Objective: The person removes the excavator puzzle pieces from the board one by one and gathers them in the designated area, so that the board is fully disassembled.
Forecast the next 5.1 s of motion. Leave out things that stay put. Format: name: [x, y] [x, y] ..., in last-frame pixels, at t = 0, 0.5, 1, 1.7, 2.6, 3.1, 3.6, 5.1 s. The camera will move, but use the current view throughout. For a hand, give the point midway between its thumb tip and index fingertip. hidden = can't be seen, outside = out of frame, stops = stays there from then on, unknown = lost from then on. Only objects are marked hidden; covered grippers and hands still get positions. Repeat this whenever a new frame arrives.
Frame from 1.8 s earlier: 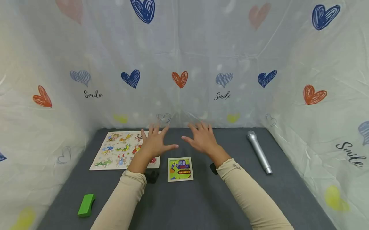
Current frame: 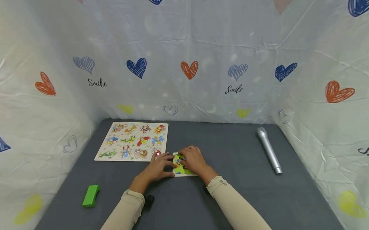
green corner puzzle piece with excavator arm: [178, 157] [178, 157] [178, 157] [202, 155] hidden hidden hidden [202, 156]
puzzle piece with blue cab front: [185, 158] [185, 158] [185, 158] [185, 158] [185, 158] [185, 158] [185, 156] [209, 156]
right hand: [177, 158] [177, 157] [176, 155] [200, 153] [182, 157] [181, 159] [183, 156] [208, 154]

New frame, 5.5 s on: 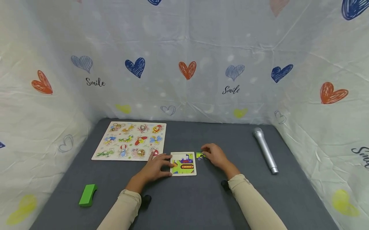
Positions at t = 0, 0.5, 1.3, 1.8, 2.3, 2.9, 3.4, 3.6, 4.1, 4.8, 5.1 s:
corner puzzle piece with blue cab rear: [190, 157] [190, 157] [192, 152] [218, 155] stops
green puzzle piece with orange bucket: [176, 164] [176, 164] [176, 164] [176, 164] [176, 164] [176, 164] [176, 164] [176, 164] [183, 158] [200, 162] [198, 163]
right hand: [200, 152] [187, 160] [191, 152] [217, 152] [217, 153] [200, 152] [177, 162] [177, 162] [183, 156] [200, 160] [195, 160]

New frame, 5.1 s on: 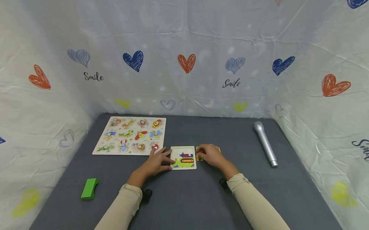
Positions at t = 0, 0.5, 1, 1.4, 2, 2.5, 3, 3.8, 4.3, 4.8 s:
puzzle piece with purple excavator middle: [183, 158] [183, 158] [183, 158] [183, 158] [185, 156] [208, 154] [209, 158] hidden hidden [209, 157]
puzzle piece with red excavator rear: [190, 157] [190, 157] [190, 157] [190, 157] [190, 157] [190, 157] [190, 157] [190, 157] [190, 158] [209, 152]
right hand: [195, 154] [183, 157] [183, 157] [182, 157] [184, 155] [208, 152] [210, 155] [189, 158] [190, 158] [206, 152]

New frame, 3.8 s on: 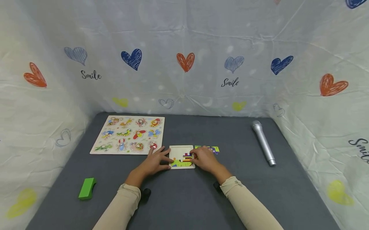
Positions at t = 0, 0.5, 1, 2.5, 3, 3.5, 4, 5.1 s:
puzzle piece with red excavator rear: [188, 157] [188, 157] [208, 151] hidden [216, 155] stops
green corner puzzle piece with rubble: [175, 164] [175, 164] [175, 164] [175, 164] [175, 164] [174, 162] [180, 160] [199, 166]
right hand: [188, 157] [189, 157] [205, 151] [197, 153] [175, 160] [175, 159] [180, 156] [193, 159]

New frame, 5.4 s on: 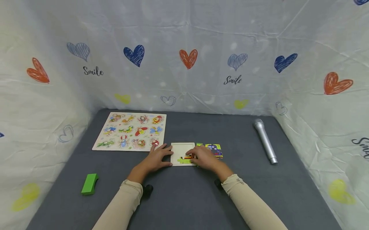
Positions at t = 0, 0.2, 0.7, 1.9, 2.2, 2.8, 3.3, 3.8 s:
green puzzle piece with track front: [183, 160] [183, 160] [184, 160] [211, 164] [211, 164] [211, 166] hidden hidden
right hand: [186, 158] [185, 159] [185, 159] [212, 161] [211, 160] [193, 156] [190, 157] [190, 155]

